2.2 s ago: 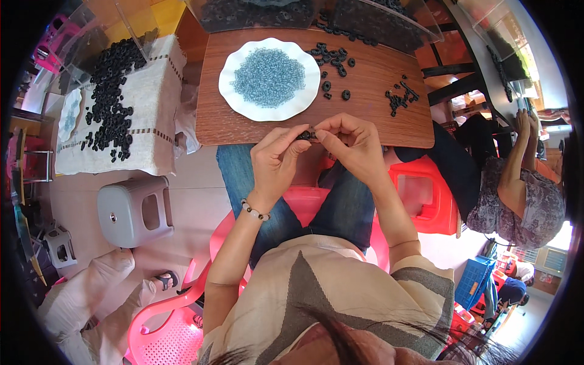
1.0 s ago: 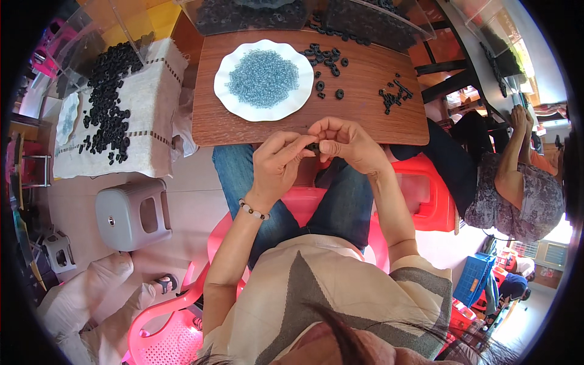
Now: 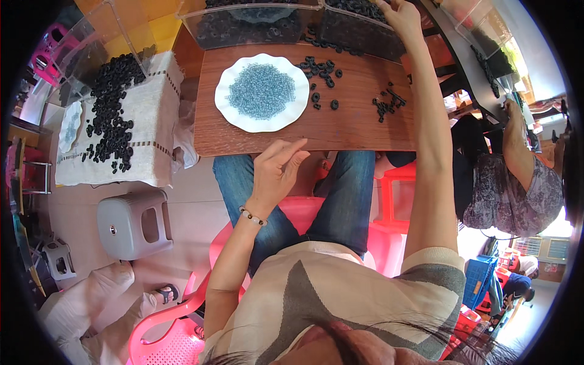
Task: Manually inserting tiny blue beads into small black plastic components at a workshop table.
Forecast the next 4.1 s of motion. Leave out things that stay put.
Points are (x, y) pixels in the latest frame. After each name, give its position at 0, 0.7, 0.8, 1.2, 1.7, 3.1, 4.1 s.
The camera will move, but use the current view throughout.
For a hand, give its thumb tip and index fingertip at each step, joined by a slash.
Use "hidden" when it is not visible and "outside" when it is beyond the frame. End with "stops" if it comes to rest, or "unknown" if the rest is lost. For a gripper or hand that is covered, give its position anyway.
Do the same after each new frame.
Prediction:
black plastic ring: (334, 105) (330, 105) (331, 103) (298, 140) (282, 140) (281, 139) (298, 145)
left hand: (306, 152)/(305, 138) (305, 154)/(305, 150) (305, 152)/(305, 146) (305, 155)/(300, 131) (288, 144)/(288, 132) (291, 146)/(289, 129) (302, 153)/(300, 140)
right hand: (382, 1)/(390, 3) (331, 110)/(337, 102) (332, 110)/(336, 103) (309, 138)/(302, 144) (301, 122)/(298, 122) (297, 129)/(295, 134) (332, 92)/(332, 88)

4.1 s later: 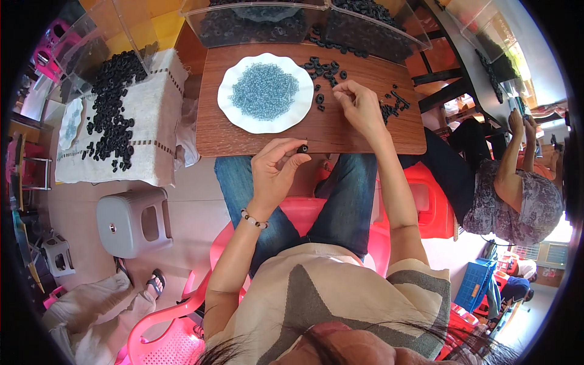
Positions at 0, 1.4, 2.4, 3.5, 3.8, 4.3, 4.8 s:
black plastic ring: (302, 149) (300, 147) (304, 150) (311, 158) (313, 158) (318, 163) (311, 157)
small black plastic insert: (321, 108) (314, 104) (327, 136) (314, 157) hidden hidden hidden
left hand: (305, 155)/(304, 143) (305, 155)/(305, 141) (307, 159)/(307, 143) (302, 166)/(309, 150) (305, 165)/(312, 150) (308, 168)/(318, 154) (309, 166)/(310, 148)
right hand: (337, 94)/(336, 90) (323, 107)/(322, 100) (328, 135)/(326, 132) (316, 156)/(322, 161) (319, 156)/(321, 156) (324, 163)/(307, 160) (317, 157)/(305, 157)

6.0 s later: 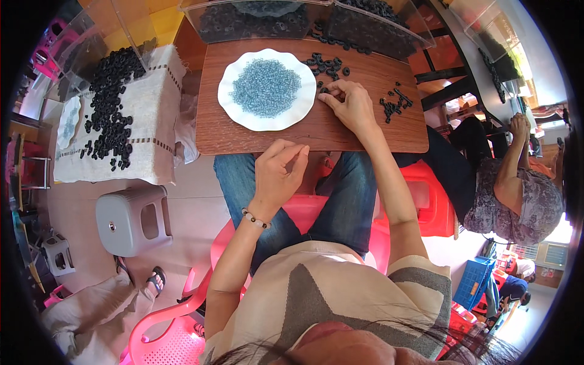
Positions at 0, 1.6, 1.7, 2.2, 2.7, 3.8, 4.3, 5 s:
black plastic ring: (323, 91) (289, 138) (289, 137) (288, 135) (284, 135) (295, 140) (290, 138) (291, 137)
tiny blue bead: hidden hidden hidden (282, 86) (289, 106) hidden hidden hidden
left hand: (305, 151)/(304, 147) (297, 143)/(291, 128) (296, 142)/(289, 126) (294, 142)/(287, 126) (290, 142)/(285, 124) (298, 146)/(296, 131) (295, 144)/(291, 128) (295, 144)/(291, 129)
right hand: (322, 97)/(331, 89) (294, 104)/(292, 100) (292, 103)/(292, 99) (285, 87)/(287, 83) (294, 108)/(291, 105) (330, 90)/(327, 86) (308, 130)/(297, 126) (316, 126)/(312, 114)

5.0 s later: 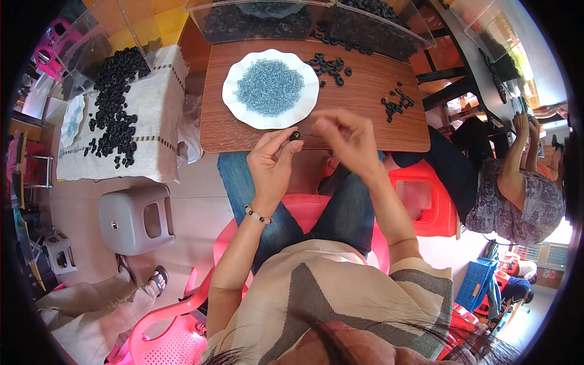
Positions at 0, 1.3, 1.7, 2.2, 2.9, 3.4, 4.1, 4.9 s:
black plastic ring: (295, 136) (308, 144) (311, 150) (312, 148) (316, 152) (313, 148) (308, 145) (316, 153)
small black plastic insert: (322, 84) (313, 143) hidden hidden hidden hidden hidden hidden
left hand: (299, 143)/(296, 127) (300, 149)/(309, 134) (300, 157)/(312, 142) (301, 153)/(313, 139) (301, 161)/(312, 144) (302, 156)/(311, 141) (302, 146)/(309, 132) (304, 156)/(318, 142)
right hand: (320, 125)/(316, 113) (321, 143)/(316, 136) (323, 150)/(320, 143) (322, 146)/(319, 143) (323, 151)/(323, 146) (321, 146)/(318, 145) (320, 143)/(316, 136) (328, 154)/(327, 151)

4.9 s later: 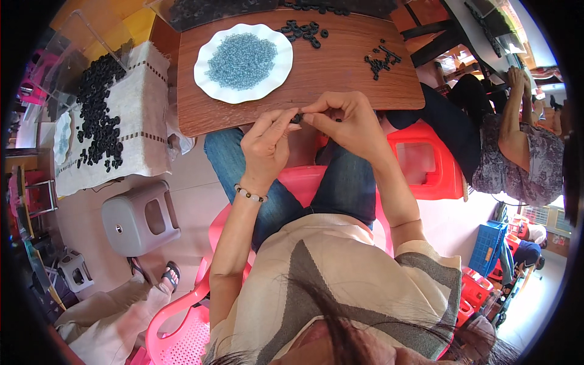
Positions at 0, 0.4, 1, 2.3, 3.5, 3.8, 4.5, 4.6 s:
black plastic ring: (316, 44) (316, 44) (316, 44) (316, 44) (316, 40) (317, 46) (253, 102) (246, 99)
left hand: (284, 124)/(295, 107) (285, 119)/(288, 105) (280, 127)/(293, 111) (293, 126)/(290, 110) (286, 116)/(283, 116) (284, 113)/(281, 108) (267, 104)/(264, 97) (256, 102)/(258, 95)
right hand: (309, 118)/(307, 115) (304, 115)/(300, 110) (302, 119)/(302, 118) (310, 107)/(285, 110) (313, 47)/(326, 43) (316, 53)/(323, 51) (276, 110)/(269, 99) (272, 90)/(265, 77)

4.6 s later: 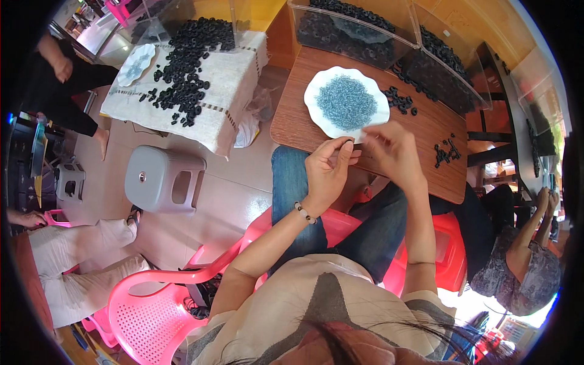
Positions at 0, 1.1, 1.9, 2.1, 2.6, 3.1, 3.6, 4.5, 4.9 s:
black plastic ring: (352, 141) (349, 142) (361, 159) (362, 161) (359, 155) (363, 159) (368, 168) (378, 180) (372, 171)
small black plastic insert: (413, 111) (413, 111) (413, 111) (413, 111) (400, 130) (381, 157) (374, 168) hidden hidden
left hand: (352, 145)/(354, 140) (352, 146)/(355, 132) (360, 164)/(365, 151) (363, 166)/(367, 153) (363, 160)/(364, 148) (362, 164)/(368, 152) (363, 170)/(374, 160) (370, 183)/(384, 171) (368, 175)/(374, 162)
right hand: (367, 142)/(366, 129) (370, 108)/(367, 106) (374, 158)/(374, 151) (400, 131)/(399, 129) (406, 113)/(409, 111) (386, 159)/(383, 154) (378, 170)/(379, 171) (387, 180)/(368, 169) (384, 165)/(372, 158)

